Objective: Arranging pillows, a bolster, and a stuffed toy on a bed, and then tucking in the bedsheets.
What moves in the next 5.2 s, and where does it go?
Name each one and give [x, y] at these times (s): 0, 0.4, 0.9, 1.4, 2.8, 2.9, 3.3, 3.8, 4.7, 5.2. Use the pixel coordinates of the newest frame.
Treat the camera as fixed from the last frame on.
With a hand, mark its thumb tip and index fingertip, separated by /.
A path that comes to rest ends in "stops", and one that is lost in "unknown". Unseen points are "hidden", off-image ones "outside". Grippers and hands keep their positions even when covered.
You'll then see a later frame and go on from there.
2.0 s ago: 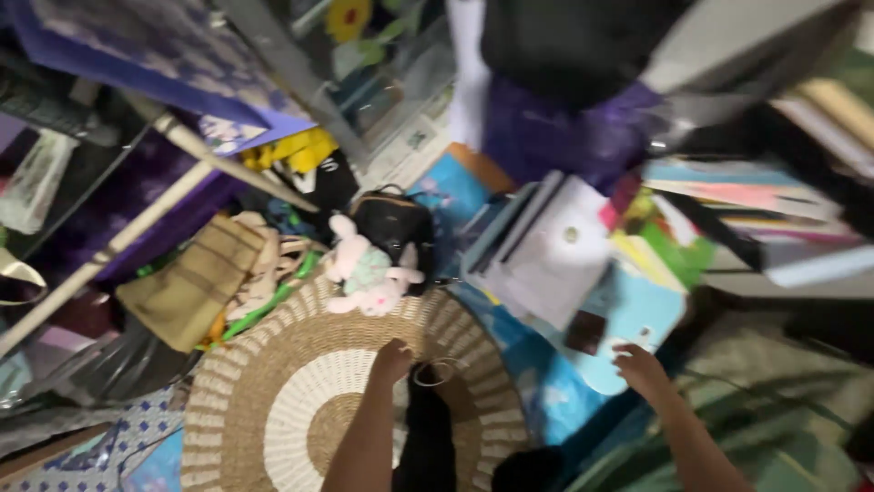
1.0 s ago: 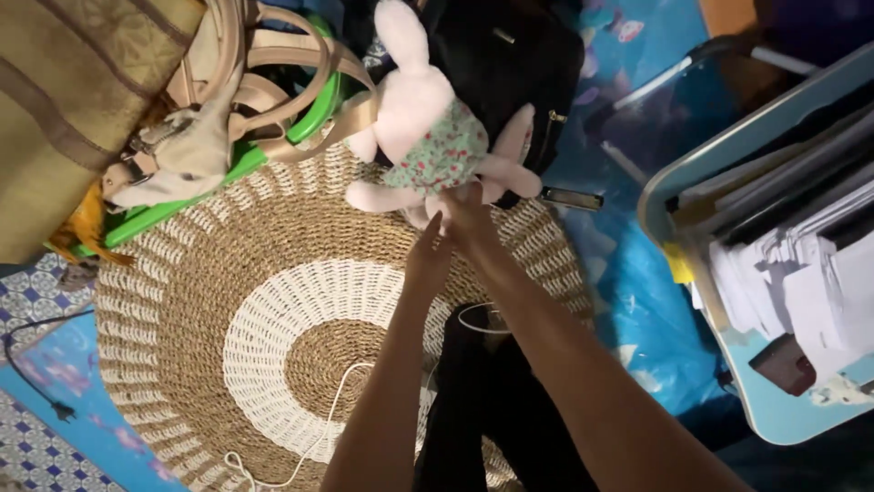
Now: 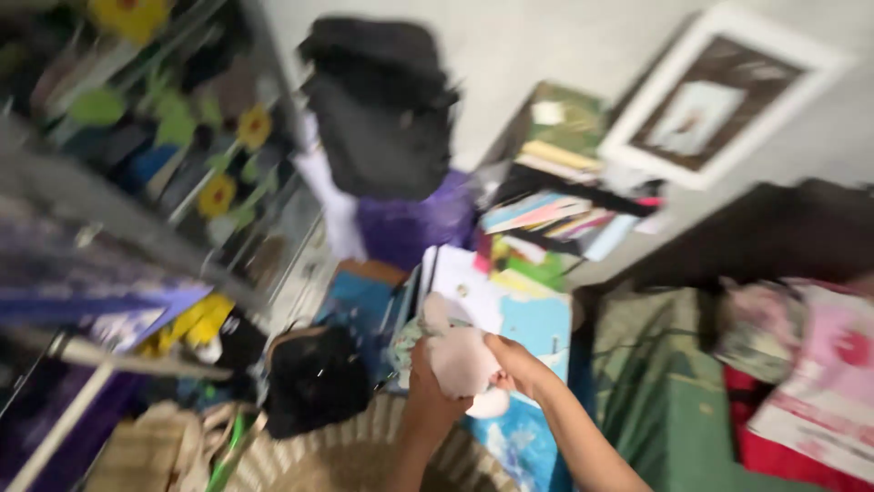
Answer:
pink plush bunny in floral dress: [448, 358] outside outside outside outside outside outside outside outside outside
left hand: [474, 396]/[427, 336] [813, 408]/[802, 330] outside outside outside outside outside outside outside outside
right hand: [486, 336]/[475, 345] [837, 422]/[798, 394] outside outside outside outside outside outside outside outside

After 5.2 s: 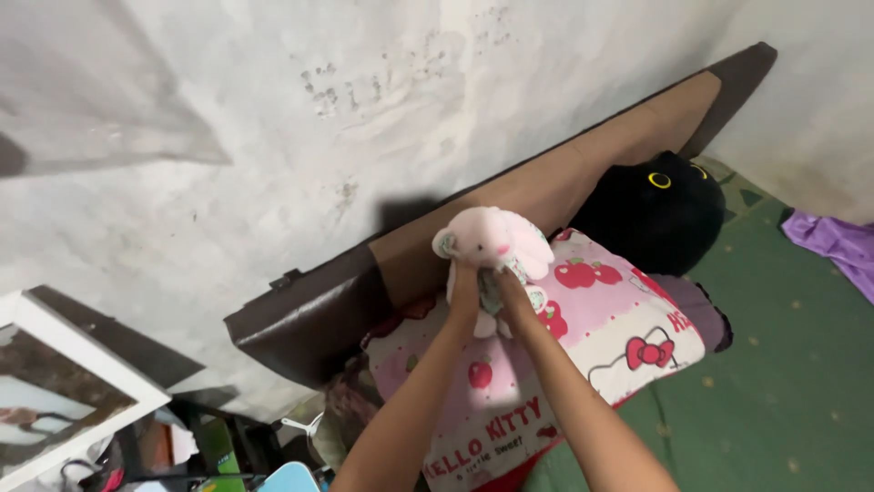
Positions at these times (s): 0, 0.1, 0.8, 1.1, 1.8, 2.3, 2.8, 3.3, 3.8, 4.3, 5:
pink plush bunny in floral dress: [492, 267] [488, 269] [453, 485] hidden hidden hidden hidden hidden hidden hidden hidden
left hand: [471, 256]/[469, 245] [465, 260]/[475, 252] outside outside unknown
right hand: [494, 271]/[496, 264] [502, 275]/[501, 271] outside outside unknown

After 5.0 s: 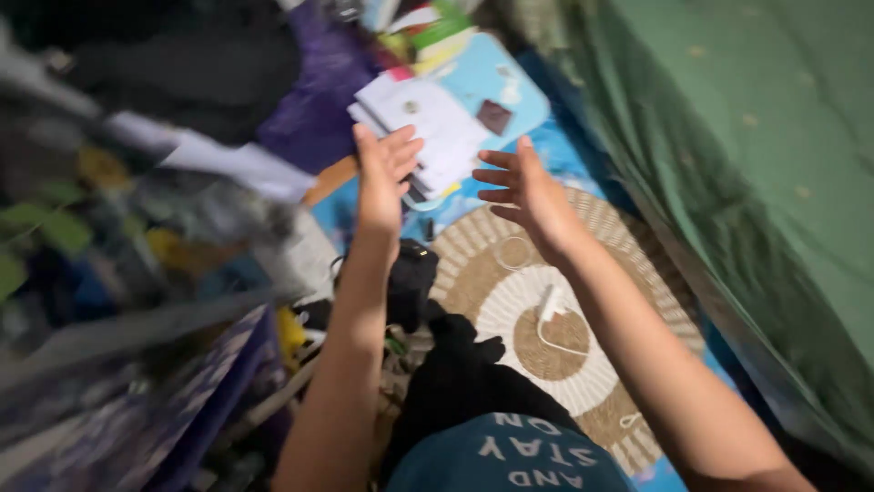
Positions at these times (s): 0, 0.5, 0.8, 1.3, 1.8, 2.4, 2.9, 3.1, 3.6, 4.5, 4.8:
small black bag with gold zipper: [408, 284] [408, 284] [408, 284] [395, 278] [406, 289] [377, 253] [374, 221] [394, 172] [408, 100] [405, 72] [405, 72]
left hand: [357, 132]/[411, 127] [296, 180]/[329, 180] [343, 201]/[365, 209] [333, 235]/[337, 240] [366, 270]/[352, 284] [351, 254]/[354, 254] [341, 188]/[327, 184] [355, 134]/[337, 125] [354, 63]/[355, 53] [337, 101]/[336, 86] [347, 206]/[335, 191]
right hand: [522, 140]/[478, 158] [366, 148]/[360, 174] [375, 195]/[373, 215] [359, 236]/[362, 237] [379, 257]/[374, 239] [390, 246]/[393, 236] [388, 169]/[390, 161] [411, 107]/[414, 101] [420, 37]/[413, 22] [400, 101]/[397, 97] [397, 201]/[394, 201]

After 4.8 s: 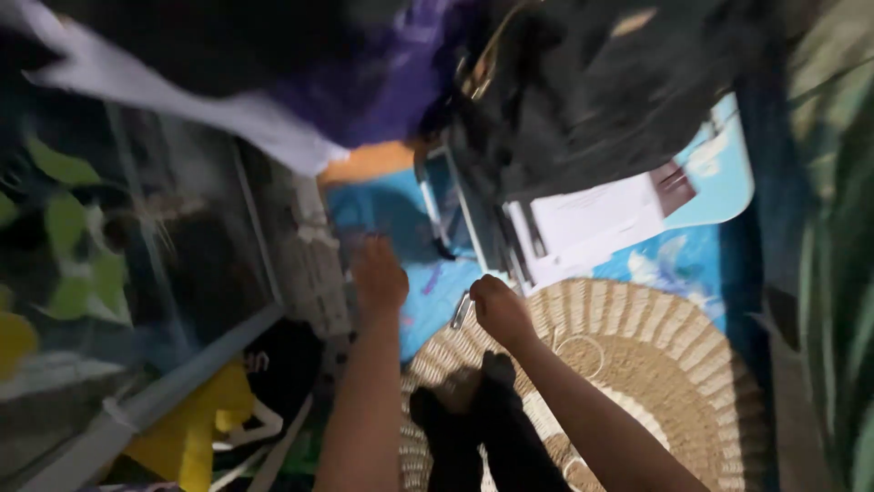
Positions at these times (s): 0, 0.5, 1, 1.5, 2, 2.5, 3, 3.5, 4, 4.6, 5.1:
small black bag with gold zipper: [601, 96] [601, 96] [601, 96] [601, 96] [601, 96] [594, 100] [600, 94] [595, 112] [601, 111] [605, 117] [613, 101]
clear plastic clipboard: [412, 273] [413, 289] [413, 346] [422, 387] [576, 275] hidden hidden hidden hidden outside outside
left hand: [394, 266]/[383, 235] [370, 295]/[355, 289] [354, 324]/[334, 328] [319, 365]/[306, 401] [436, 316]/[423, 314] [590, 153]/[561, 104] [623, 65]/outside [584, 98]/[587, 77] [640, 135]/[657, 134] [632, 115]/[638, 110] [641, 91]/[672, 83]
right hand: [479, 296]/[476, 296] [462, 298]/[485, 299] [475, 338]/[482, 348] [505, 384]/[510, 387] [771, 305]/[803, 261] unknown

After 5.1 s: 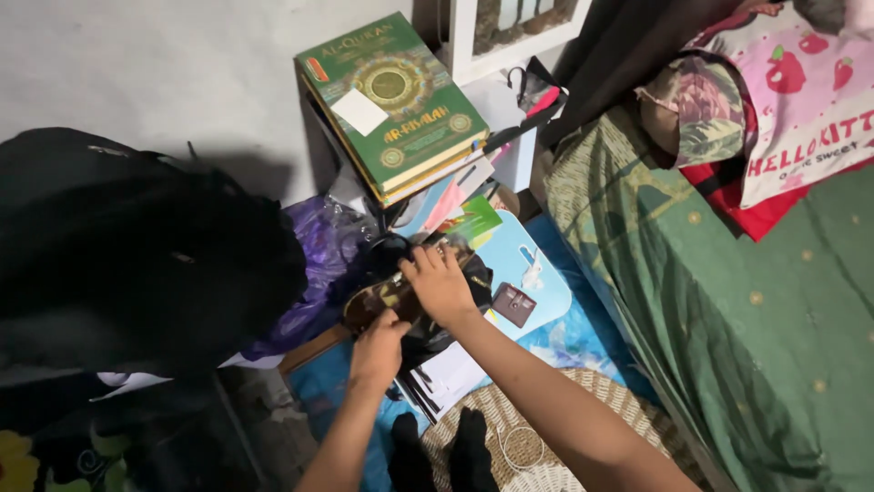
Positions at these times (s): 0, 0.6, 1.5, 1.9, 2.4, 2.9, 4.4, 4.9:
small black bag with gold zipper: [417, 312] [419, 311] [427, 307] [448, 298] [448, 298] hidden hidden hidden
left hand: [395, 337]/[409, 327] [387, 312]/[394, 306] [402, 293]/[385, 276] [451, 249]/[453, 241] outside/[824, 201] outside unknown
right hand: [420, 281]/[405, 260] [440, 300]/[426, 286] [443, 268]/[443, 262] [535, 225]/[508, 228] outside outside unknown

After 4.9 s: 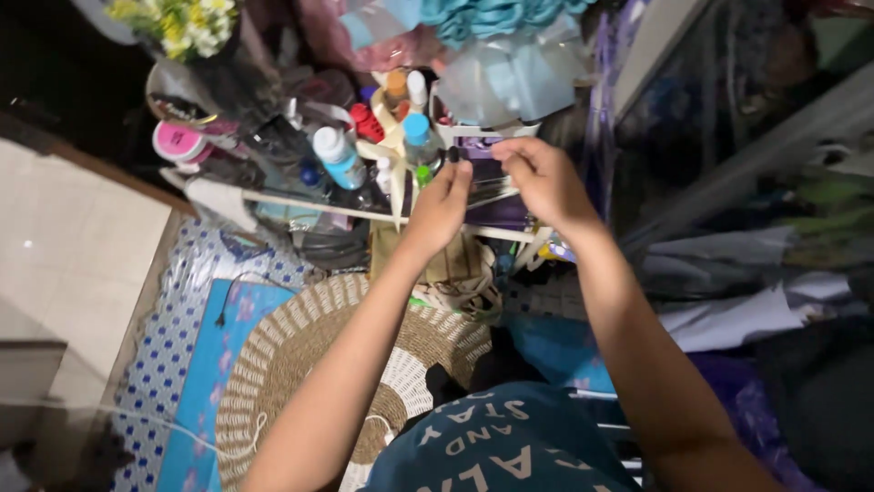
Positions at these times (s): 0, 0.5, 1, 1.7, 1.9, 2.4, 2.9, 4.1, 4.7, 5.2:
bottle with dark green cap: hidden [545, 180] [551, 180] [553, 128] [569, 113] [562, 129] [553, 130] stops
small dark bottle with clear cap: hidden hidden [531, 188] [521, 161] [540, 135] [552, 149] [518, 171] [514, 169] [514, 169] hidden
flat white plastic packet: [489, 190] [489, 190] [489, 190] [489, 190] [489, 190] [489, 190] [489, 190] [510, 164] [515, 136] [507, 55]
left hand: [461, 165]/[470, 170] [538, 200]/[546, 144] [536, 203]/[526, 157] [519, 171]/[506, 146] [542, 155]/[533, 123] [558, 173]/[544, 123] [522, 211]/[512, 184] [473, 211]/[479, 198] [484, 187]/[492, 178] [468, 134]/[448, 111]
right hand: [507, 157]/[497, 152] [542, 200]/[548, 143] [546, 191]/[551, 149] [548, 136]/[553, 92] [566, 125]/[573, 79] [561, 142]/[567, 100] [548, 143]/[558, 93] [505, 210]/[500, 186] [501, 201]/[508, 185] [486, 152]/[496, 143]

